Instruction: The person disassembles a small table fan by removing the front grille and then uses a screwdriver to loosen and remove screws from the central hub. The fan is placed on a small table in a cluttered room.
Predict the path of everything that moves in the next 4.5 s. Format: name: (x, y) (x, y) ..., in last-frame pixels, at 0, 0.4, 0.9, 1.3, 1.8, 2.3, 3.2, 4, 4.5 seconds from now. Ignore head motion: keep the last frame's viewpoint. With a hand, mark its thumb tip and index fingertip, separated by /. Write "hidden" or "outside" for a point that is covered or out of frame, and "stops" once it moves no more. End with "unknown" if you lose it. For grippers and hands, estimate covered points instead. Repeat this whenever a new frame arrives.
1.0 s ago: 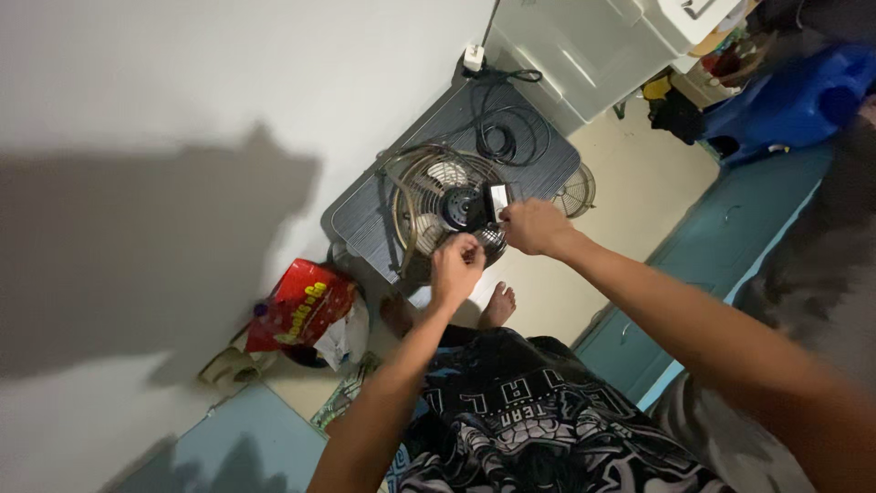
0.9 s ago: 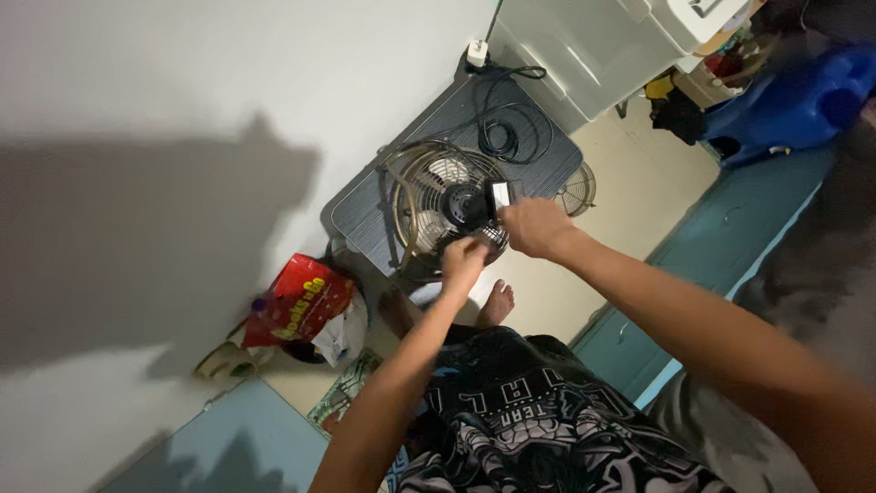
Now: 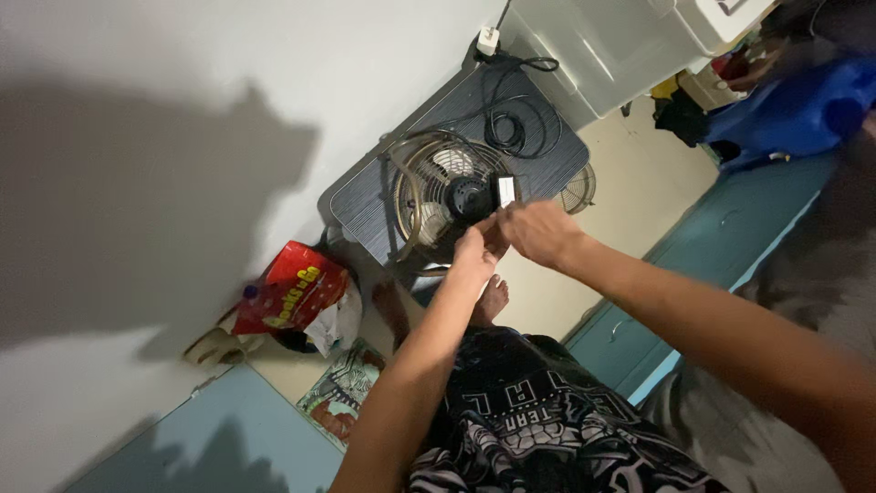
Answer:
screwdriver with black handle: hidden (519, 226) (515, 233) (511, 239) (528, 238) (545, 236) (585, 262) (571, 254) (555, 248)
left hand: (490, 219)/(494, 218) (494, 225)/(495, 222) (487, 222)/(489, 220) (492, 222)/(493, 221) (490, 231)/(493, 223) (517, 238)/(510, 216) (468, 255)/(487, 218) (477, 220)/(481, 175) (458, 211)/(454, 163)
right hand: (518, 229)/(518, 218) (510, 220)/(518, 227) (510, 237)/(501, 217) (500, 224)/(499, 239) (521, 224)/(512, 215) (555, 249)/(550, 237) (582, 273)/(572, 265) (569, 265)/(558, 258) (562, 265)/(550, 244)

